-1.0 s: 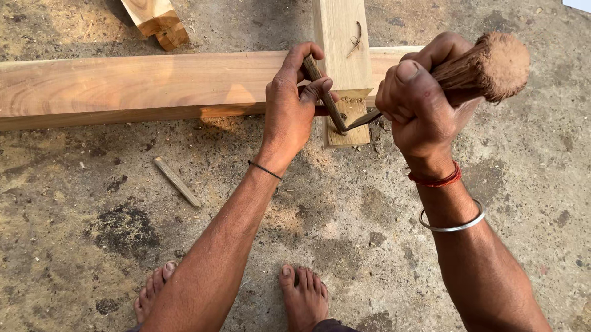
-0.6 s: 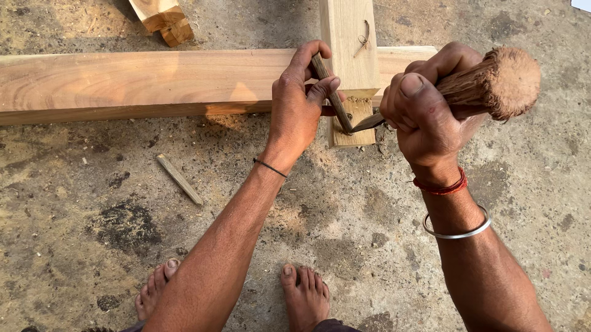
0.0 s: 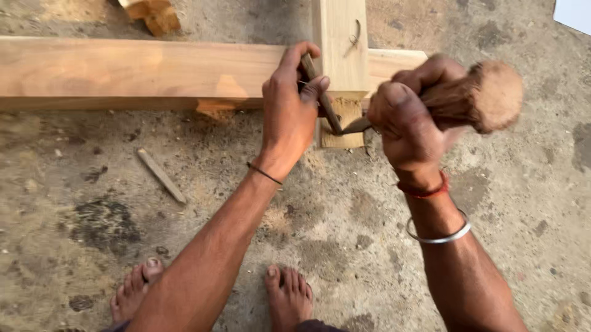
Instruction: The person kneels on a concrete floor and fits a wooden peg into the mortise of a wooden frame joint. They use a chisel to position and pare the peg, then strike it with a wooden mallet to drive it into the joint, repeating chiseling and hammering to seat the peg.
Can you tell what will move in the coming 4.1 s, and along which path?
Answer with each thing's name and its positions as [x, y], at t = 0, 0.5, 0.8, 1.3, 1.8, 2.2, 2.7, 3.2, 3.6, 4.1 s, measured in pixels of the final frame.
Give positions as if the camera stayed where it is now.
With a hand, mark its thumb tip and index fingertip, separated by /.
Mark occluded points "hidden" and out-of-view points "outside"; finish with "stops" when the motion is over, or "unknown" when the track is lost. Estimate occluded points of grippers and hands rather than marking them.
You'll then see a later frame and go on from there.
tapered wooden peg: [322, 94] [327, 97] [325, 92] [327, 89] [318, 96] [324, 96] [324, 96] [338, 81] [330, 93] [312, 100]
chisel with worn wooden handle: [438, 104] [443, 94] [453, 115] [447, 115] [435, 105] [469, 103] [448, 104] [508, 118] [479, 114] [436, 117]
left hand: [326, 72]/[322, 49] [329, 76]/[326, 54] [326, 79]/[325, 57] [326, 76]/[326, 54] [313, 81]/[322, 56] [317, 84]/[327, 54] [318, 85]/[323, 55] [325, 78]/[328, 49] [321, 82]/[323, 52] [303, 84]/[300, 59]
right hand: [403, 89]/[416, 100] [406, 91]/[417, 103] [419, 89]/[430, 98] [422, 85]/[433, 97] [406, 110]/[426, 93] [431, 79]/[442, 94] [428, 83]/[432, 98] [445, 89]/[451, 99] [434, 92]/[441, 107] [418, 91]/[426, 107]

